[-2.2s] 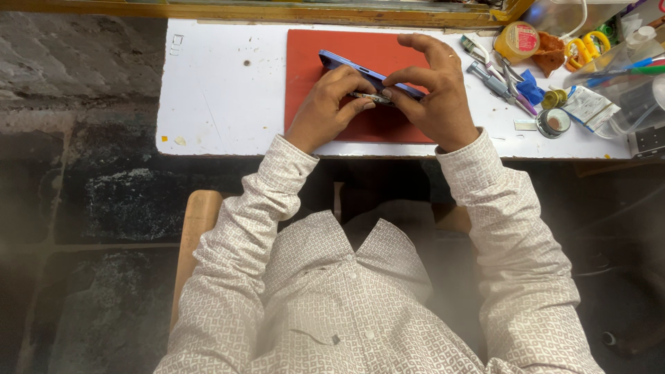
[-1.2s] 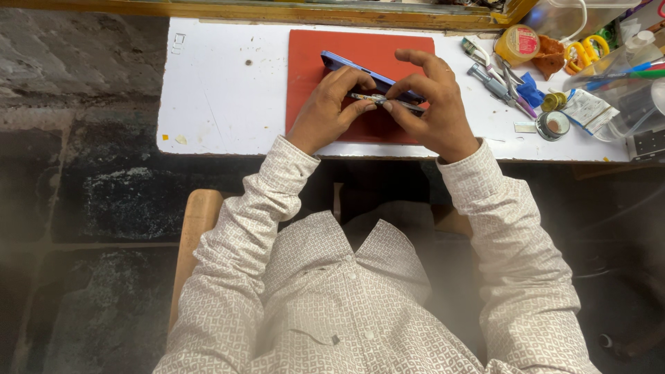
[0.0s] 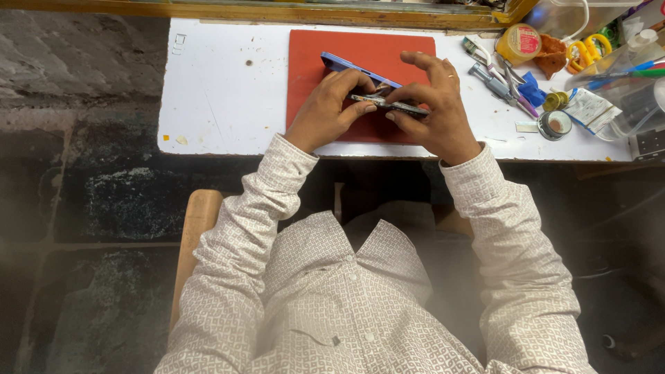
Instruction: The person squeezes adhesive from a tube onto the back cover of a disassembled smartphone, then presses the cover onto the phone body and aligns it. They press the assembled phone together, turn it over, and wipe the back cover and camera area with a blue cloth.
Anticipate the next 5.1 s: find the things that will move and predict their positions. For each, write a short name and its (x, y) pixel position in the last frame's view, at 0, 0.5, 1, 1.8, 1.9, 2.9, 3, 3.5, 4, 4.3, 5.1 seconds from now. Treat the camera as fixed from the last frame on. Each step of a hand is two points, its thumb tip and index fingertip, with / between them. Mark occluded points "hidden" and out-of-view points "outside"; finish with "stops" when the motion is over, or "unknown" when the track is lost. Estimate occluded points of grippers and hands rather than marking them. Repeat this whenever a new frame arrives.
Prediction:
right hand: (391, 119)/(393, 103) (393, 121)/(387, 100) (389, 121)/(376, 97) (388, 118)/(392, 100) (389, 118)/(392, 98) (385, 101)/(388, 91) (387, 100)/(391, 92) (387, 101)/(393, 94) (384, 104)/(386, 96) stops

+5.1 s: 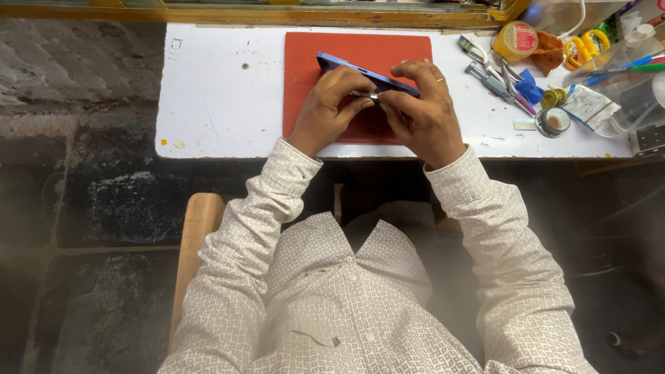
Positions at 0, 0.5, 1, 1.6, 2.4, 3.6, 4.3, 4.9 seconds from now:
blue phone back cover: (367, 74) (368, 79) (372, 78) (387, 89) (388, 93) (390, 96) (383, 98) (383, 92)
phone body with black screen: (373, 97) (382, 99) (387, 100) (391, 101) (390, 100) (390, 101) (383, 102) (382, 97)
left hand: (370, 101)/(370, 89) (373, 106)/(370, 95) (372, 106)/(372, 99) (374, 101)/(371, 97) (372, 100)/(361, 97) (370, 98)/(364, 84) (368, 102)/(363, 81) (357, 95)/(367, 91)
right hand: (384, 106)/(385, 97) (395, 100)/(400, 83) (414, 84)/(408, 84) (439, 100)/(426, 85) (425, 116)/(417, 96) (414, 121)/(409, 89) (414, 117)/(403, 91) (419, 111)/(403, 84)

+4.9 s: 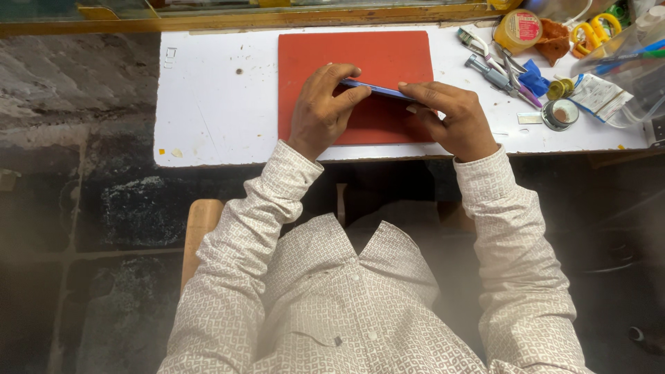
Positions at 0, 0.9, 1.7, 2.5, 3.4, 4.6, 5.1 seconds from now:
blue phone back cover: (381, 90) (382, 91) (381, 91) (381, 91) (366, 84) (377, 77) (389, 76)
phone body with black screen: (381, 96) (382, 96) (381, 96) (381, 96) (364, 91) (376, 85) (386, 86)
left hand: (356, 94)/(366, 90) (355, 96)/(365, 91) (356, 96)/(360, 94) (358, 94)/(361, 92) (348, 89)/(346, 72) (363, 83)/(361, 68) (362, 80)/(360, 65)
right hand: (419, 109)/(401, 82) (416, 111)/(399, 84) (411, 112)/(397, 85) (404, 109)/(394, 83) (377, 91)/(375, 85) (388, 86)/(393, 73) (402, 85)/(406, 70)

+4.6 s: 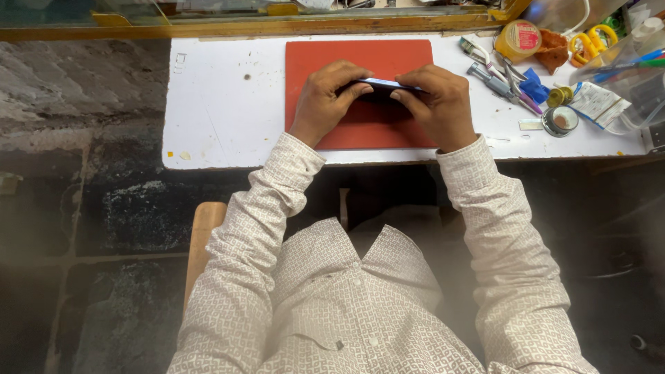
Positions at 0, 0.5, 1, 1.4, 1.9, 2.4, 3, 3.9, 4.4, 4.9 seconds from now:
blue phone back cover: (383, 83) (395, 82) (395, 86) (395, 92) (411, 92) (412, 105) (409, 114) (402, 116) (396, 98) (396, 111)
phone body with black screen: (382, 91) (392, 92) (394, 95) (394, 99) (410, 99) (413, 111) hidden hidden (395, 105) (391, 116)
left hand: (369, 89)/(368, 75) (369, 86)/(367, 72) (368, 89)/(368, 75) (365, 92)/(361, 78) (389, 100)/(388, 86) (407, 116)/(412, 96) (401, 124)/(411, 106) (400, 129)/(410, 111) (377, 106)/(379, 92) (383, 119)/(384, 103)
right hand: (395, 92)/(399, 80) (408, 92)/(412, 78) (420, 101)/(425, 88) (423, 105)/(431, 90) (427, 111)/(441, 84) (421, 120)/(435, 93) (417, 122)/(430, 109) (410, 127)/(422, 115) (410, 118)/(417, 97) (400, 123)/(406, 105)

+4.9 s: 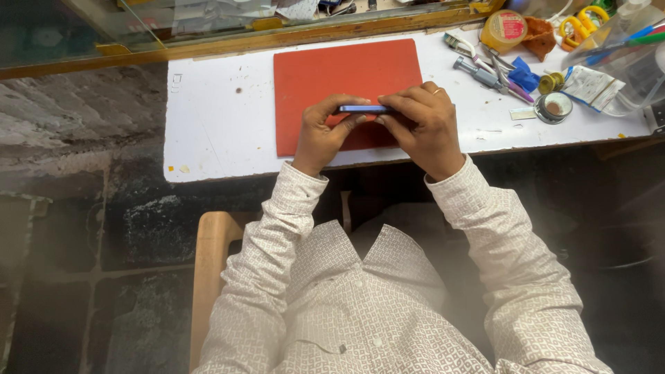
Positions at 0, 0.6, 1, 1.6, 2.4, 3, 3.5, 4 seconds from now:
blue phone back cover: (376, 108) (372, 105) (369, 104) (380, 102) (396, 103) stops
phone body with black screen: (372, 113) hidden hidden (378, 109) (394, 110) stops
right hand: (381, 120)/(384, 101) (377, 111)/(379, 101) (378, 107)/(379, 101) (387, 109)/(395, 100) (412, 112)/(416, 95) (408, 112)/(416, 99) (422, 113)/(431, 102) (435, 117)/(441, 100)

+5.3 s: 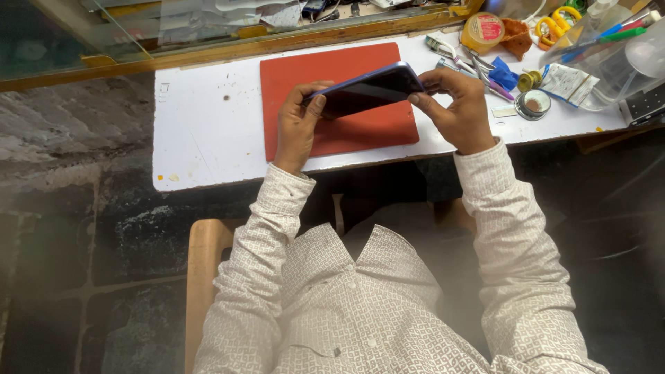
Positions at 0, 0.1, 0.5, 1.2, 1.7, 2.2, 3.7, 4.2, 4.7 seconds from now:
blue phone back cover: (366, 77) (379, 73) (387, 100) (372, 105) (373, 108) (368, 111) (379, 81) stops
phone body with black screen: (366, 92) (373, 92) hidden hidden hidden hidden (402, 77) (398, 82) (402, 76)
small SIM card tray: (164, 88) (164, 88) (164, 88) (164, 88) (164, 88) (164, 88) (147, 76) hidden hidden
left hand: (320, 97)/(325, 92) (329, 98)/(335, 88) (377, 111)/(378, 89) (362, 115)/(363, 95) (360, 121)/(361, 100) (359, 123)/(359, 100) (139, 64)/(138, 73) (134, 62)/(133, 69) (133, 56)/(127, 65)
right hand: (411, 97)/(416, 83) (414, 96)/(422, 82) (401, 109)/(409, 87) (386, 120)/(392, 93) (378, 114)/(373, 98) (379, 118)/(375, 99) (417, 84)/(401, 69) (414, 84)/(395, 71) (419, 80)/(401, 66)

